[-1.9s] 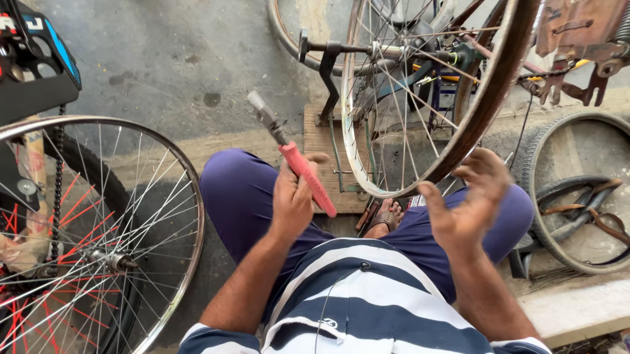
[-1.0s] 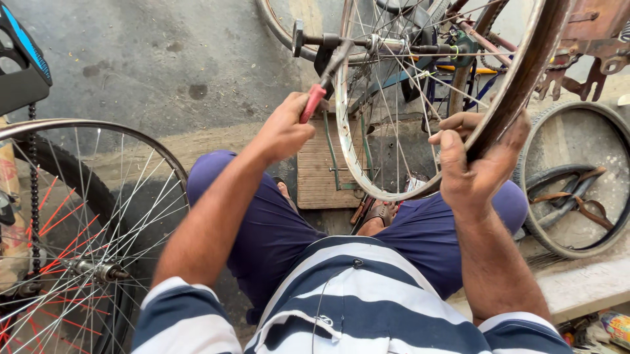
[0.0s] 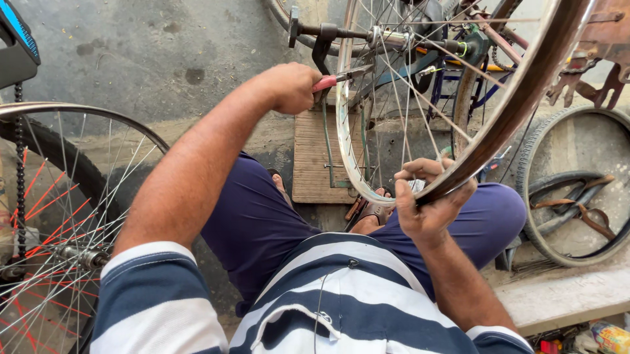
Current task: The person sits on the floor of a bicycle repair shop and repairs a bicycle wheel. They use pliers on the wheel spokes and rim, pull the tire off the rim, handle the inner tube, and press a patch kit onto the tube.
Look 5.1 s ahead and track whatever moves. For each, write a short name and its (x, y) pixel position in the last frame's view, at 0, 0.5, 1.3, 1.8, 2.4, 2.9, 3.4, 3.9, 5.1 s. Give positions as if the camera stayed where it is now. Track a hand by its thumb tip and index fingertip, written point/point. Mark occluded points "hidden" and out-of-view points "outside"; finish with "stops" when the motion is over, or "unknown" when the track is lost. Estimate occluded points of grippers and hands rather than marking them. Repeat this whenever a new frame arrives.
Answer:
red-handled pliers: (335, 80) (338, 81) (335, 81) (335, 91) (338, 93) (329, 94) (310, 108) (456, 287) (528, 219)
rusty spoked bicycle wheel without tire: (438, 54) (445, 49) (454, 37) (449, 27) (440, 30) (451, 67) (453, 103) (447, 111) (424, 121)
left hand: (303, 100)/(313, 98) (308, 95)/(317, 86) (313, 114)/(308, 90) (321, 125)/(310, 104) (326, 117)/(317, 100) (327, 119)/(320, 116) (318, 126)/(320, 122) (413, 275)/(435, 244) (370, 205)/(370, 191)
right hand: (403, 181)/(447, 164) (394, 189)/(441, 168) (405, 200)/(422, 156) (442, 185)/(425, 164) (437, 190)/(421, 167) (423, 199)/(425, 152) (384, 221)/(421, 192) (439, 285)/(436, 245) (564, 218)/(531, 209)

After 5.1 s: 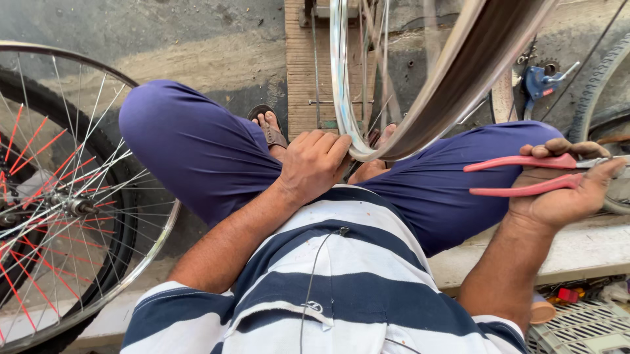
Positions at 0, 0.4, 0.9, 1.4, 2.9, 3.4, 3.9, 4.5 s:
red-handled pliers: (566, 171) (560, 174) (574, 167) (450, 141) (438, 23) (513, 197) (231, 92) outside
rusty spoked bicycle wheel without tire: (418, 39) (416, 48) (419, 12) outside outside outside outside outside
small round metal spoke key: hidden hidden hidden (353, 44) (334, 44) hidden hidden hidden
left hand: (350, 156)/(348, 140) (345, 158)/(347, 140) (349, 163)/(344, 151) (357, 55)/(354, 53) (350, 46)/(344, 31) (369, 243)/(366, 201) (266, 132)/(265, 87) (269, 27)/(281, 9)
right hand: (621, 171)/(575, 157) (613, 173)/(572, 159) outside/(583, 150) (446, 145)/(440, 127) (431, 50)/(442, 37) (492, 178)/(463, 168) (361, 190)/(435, 177) (362, 131)/(434, 99)

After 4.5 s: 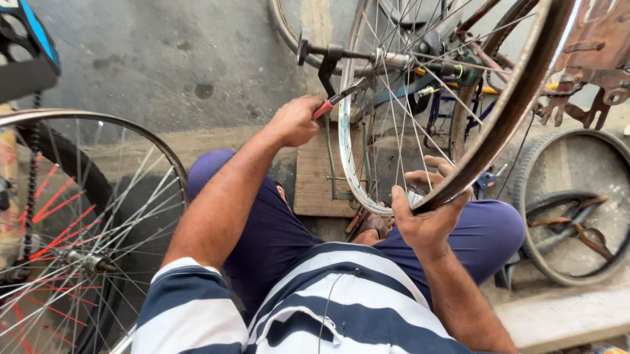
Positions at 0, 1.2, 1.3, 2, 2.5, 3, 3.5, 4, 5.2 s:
red-handled pliers: (333, 100) (336, 100) (337, 99) (336, 105) (325, 108) (335, 127) (456, 278) hidden (383, 181)
rusty spoked bicycle wheel without tire: (438, 69) (435, 65) (436, 66) (438, 62) (446, 73) (447, 82) (448, 135) (436, 138) (423, 138)
left hand: (313, 121)/(322, 111) (323, 125)/(322, 99) (323, 132)/(316, 113) (330, 135)/(323, 113) (330, 117)/(317, 110) (350, 147)/(342, 144) (439, 284)/(441, 235) (421, 200)/(420, 190) (374, 217)/(372, 203)
right hand: (397, 188)/(452, 165) (396, 192)/(447, 167) (395, 193)/(445, 168) (389, 194)/(418, 178) (398, 188)/(440, 156) (381, 205)/(406, 176) (457, 293)/(447, 254) (404, 172)/(402, 166) (368, 184)/(369, 178)

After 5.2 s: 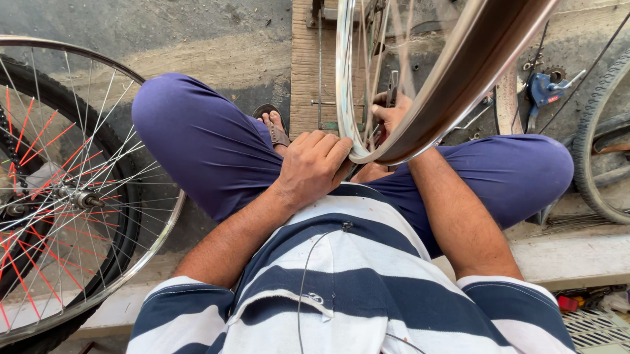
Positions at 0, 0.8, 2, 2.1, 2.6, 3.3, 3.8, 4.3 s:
red-handled pliers: (392, 103) (389, 102) (389, 101) (389, 100) (388, 98) (390, 134) (392, 163) (403, 160)
rusty spoked bicycle wheel without tire: (428, 47) (427, 47) (425, 47) (426, 47) (427, 44) (443, 17) outside outside
left hand: (352, 161)/(348, 144) (336, 152)/(333, 139) (337, 157)/(329, 146) (337, 157)/(330, 146) (332, 158)/(327, 148) (358, 144)/(382, 88) (345, 178)/(336, 143) (345, 159)/(340, 151)
right hand: (373, 108)/(376, 100) (372, 100)/(374, 105) (373, 99)/(375, 99) (374, 99)/(376, 100) (373, 99)/(375, 106) (363, 95)/(366, 100) (373, 95)/(373, 90) (380, 86)/(388, 84)

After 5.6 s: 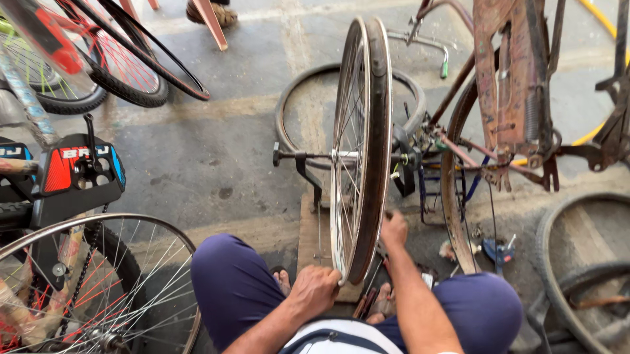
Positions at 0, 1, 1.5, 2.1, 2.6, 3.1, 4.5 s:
small round metal spoke key: hidden hidden (325, 277) (320, 216) hidden hidden hidden
left hand: (335, 289)/(333, 284) (345, 290)/(343, 279) (338, 289)/(333, 272) (337, 220)/(333, 210) (382, 168)/(374, 129) (381, 155)/(377, 147) (341, 289)/(333, 284)
right hand: (377, 203)/(387, 204) (361, 278)/(375, 258) (367, 278)/(378, 271) (365, 252)/(373, 232) (355, 275)/(360, 268) (352, 279)/(355, 274) (361, 284)/(366, 276)

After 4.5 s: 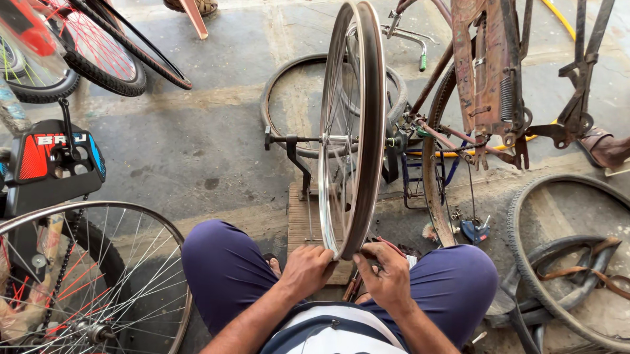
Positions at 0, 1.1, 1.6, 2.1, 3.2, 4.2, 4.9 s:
left hand: (335, 265)/(328, 261) (346, 253)/(338, 249) (363, 151)/(353, 156) (304, 116)/(290, 113) (291, 125)/(283, 127) stops
right hand: (357, 256)/(360, 249) (357, 253)/(359, 247) (346, 266)/(343, 256) (379, 197)/(385, 190) (381, 130)/(382, 123) (380, 128)/(381, 124) (382, 124)/(389, 119)

